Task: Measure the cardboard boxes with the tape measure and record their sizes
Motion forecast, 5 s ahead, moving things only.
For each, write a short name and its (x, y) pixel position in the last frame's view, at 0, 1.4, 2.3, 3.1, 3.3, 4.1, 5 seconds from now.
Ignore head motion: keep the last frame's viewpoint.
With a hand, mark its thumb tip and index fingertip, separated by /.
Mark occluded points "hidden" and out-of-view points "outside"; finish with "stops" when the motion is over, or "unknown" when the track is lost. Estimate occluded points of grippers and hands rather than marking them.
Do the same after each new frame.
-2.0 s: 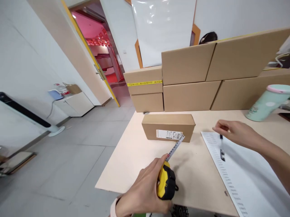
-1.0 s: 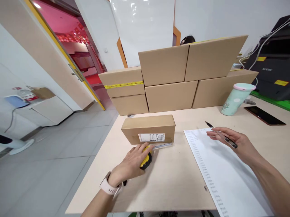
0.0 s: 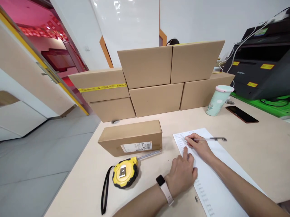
black and clear pen: (207, 139) (200, 135) (201, 135) (202, 135) (203, 135) (202, 134) (184, 161)
left hand: (196, 169)/(191, 157) (195, 169)/(191, 156) (194, 169)/(190, 156) (195, 169)/(191, 156) (195, 169)/(191, 156) (195, 169)/(190, 155) (183, 179)/(180, 169)
right hand: (185, 137)/(188, 140) (187, 139)/(194, 143) (188, 139)/(194, 143) (189, 139)/(195, 142) (189, 139)/(196, 142) (190, 139)/(196, 142) (197, 138)/(190, 132)

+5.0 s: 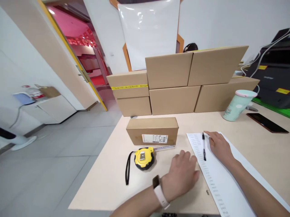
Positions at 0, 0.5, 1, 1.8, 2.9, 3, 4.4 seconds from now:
yellow and black tape measure: (144, 158) (149, 158) (71, 197) (127, 186) (114, 153) stops
small flat cardboard box with shipping label: (153, 131) (152, 135) (151, 155) (157, 156) stops
left hand: (195, 171)/(192, 162) (149, 172)/(151, 150) (44, 214)/(82, 172) (124, 204)/(142, 177) (111, 143)/(114, 148) (112, 142)/(113, 146) (101, 147)/(112, 148)
right hand: (211, 139)/(204, 133) (164, 133)/(161, 119) (172, 161)/(156, 160) (180, 167)/(176, 160) (177, 146)/(173, 138) (178, 145)/(173, 138) (180, 146)/(176, 140)

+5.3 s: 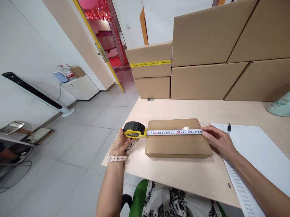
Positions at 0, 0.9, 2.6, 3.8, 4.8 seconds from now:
yellow and black tape measure: (134, 130) (133, 131) (133, 131) (196, 200) (188, 188)
left hand: (123, 127)/(132, 127) (129, 131)/(133, 128) (130, 128)/(133, 128) outside/(198, 171) outside/(190, 167)
right hand: (203, 133)/(200, 130) (203, 133)/(201, 130) (203, 133)/(201, 130) (176, 118)/(174, 118) (176, 121)/(175, 123)

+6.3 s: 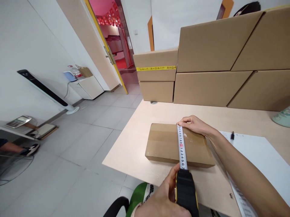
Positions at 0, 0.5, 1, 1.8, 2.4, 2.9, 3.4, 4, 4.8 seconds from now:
yellow and black tape measure: (186, 192) (187, 193) (186, 193) (187, 193) (180, 195) (131, 175) (124, 152) (174, 191) (187, 182)
small flat cardboard box with shipping label: (179, 145) (179, 145) (179, 145) (179, 145) (179, 145) (179, 145) (184, 139) (186, 129) (183, 128)
left hand: outside/(189, 168) outside/(190, 168) outside/(187, 167) outside/(189, 167) outside/(183, 166) (127, 191)/(129, 156) (117, 174)/(126, 130) (163, 205)/(178, 163) (185, 208)/(196, 167)
right hand: (178, 124)/(177, 128) (178, 123)/(177, 128) (178, 124)/(177, 128) (178, 124)/(177, 128) (180, 121)/(176, 121) (218, 166)/(209, 155) (216, 158)/(217, 144) (217, 113)/(207, 108) (192, 106)/(182, 112)

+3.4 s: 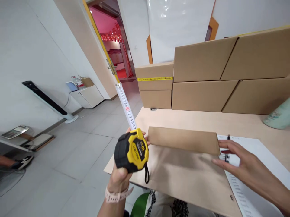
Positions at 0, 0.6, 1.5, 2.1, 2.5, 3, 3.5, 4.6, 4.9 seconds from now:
yellow and black tape measure: (131, 152) (175, 185) (187, 179) (187, 170) (187, 177) (187, 178) (187, 177) (186, 173) (185, 152)
small flat cardboard box with shipping label: (183, 141) (184, 130) (181, 130) (180, 132) (179, 136) (181, 136) (181, 137) (180, 135) (180, 131)
left hand: (127, 169)/(132, 133) (166, 195)/(179, 162) (185, 196)/(194, 164) (190, 188)/(188, 147) (192, 205)/(189, 153) (193, 205)/(189, 152) (194, 204)/(190, 152) (191, 197)/(188, 149) (191, 164)/(189, 138)
right hand: (214, 158)/(214, 146) (211, 116)/(202, 113) (189, 111)/(181, 117) (192, 122)/(183, 126) (193, 127)/(184, 130) (193, 127)/(184, 130) (193, 127)/(184, 130) (193, 125)/(184, 128) (190, 114)/(182, 119)

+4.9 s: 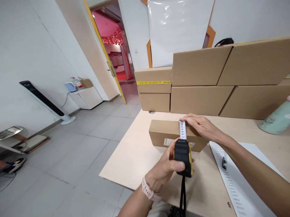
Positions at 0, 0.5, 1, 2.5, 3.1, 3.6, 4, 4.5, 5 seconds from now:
yellow and black tape measure: (183, 157) (185, 197) (180, 196) (161, 166) stops
black and clear pen: (224, 160) (224, 160) (224, 160) (253, 149) (260, 148) (258, 148) stops
left hand: (187, 169)/(186, 142) outside/(185, 163) (172, 206)/(190, 171) (250, 191)/(231, 163) (248, 190)/(230, 163) stops
right hand: (187, 119)/(179, 123) (209, 176)/(194, 160) (205, 204)/(193, 178) (232, 138)/(226, 139) (225, 143)/(232, 150) (227, 145)/(236, 153) (227, 147)/(236, 153) stops

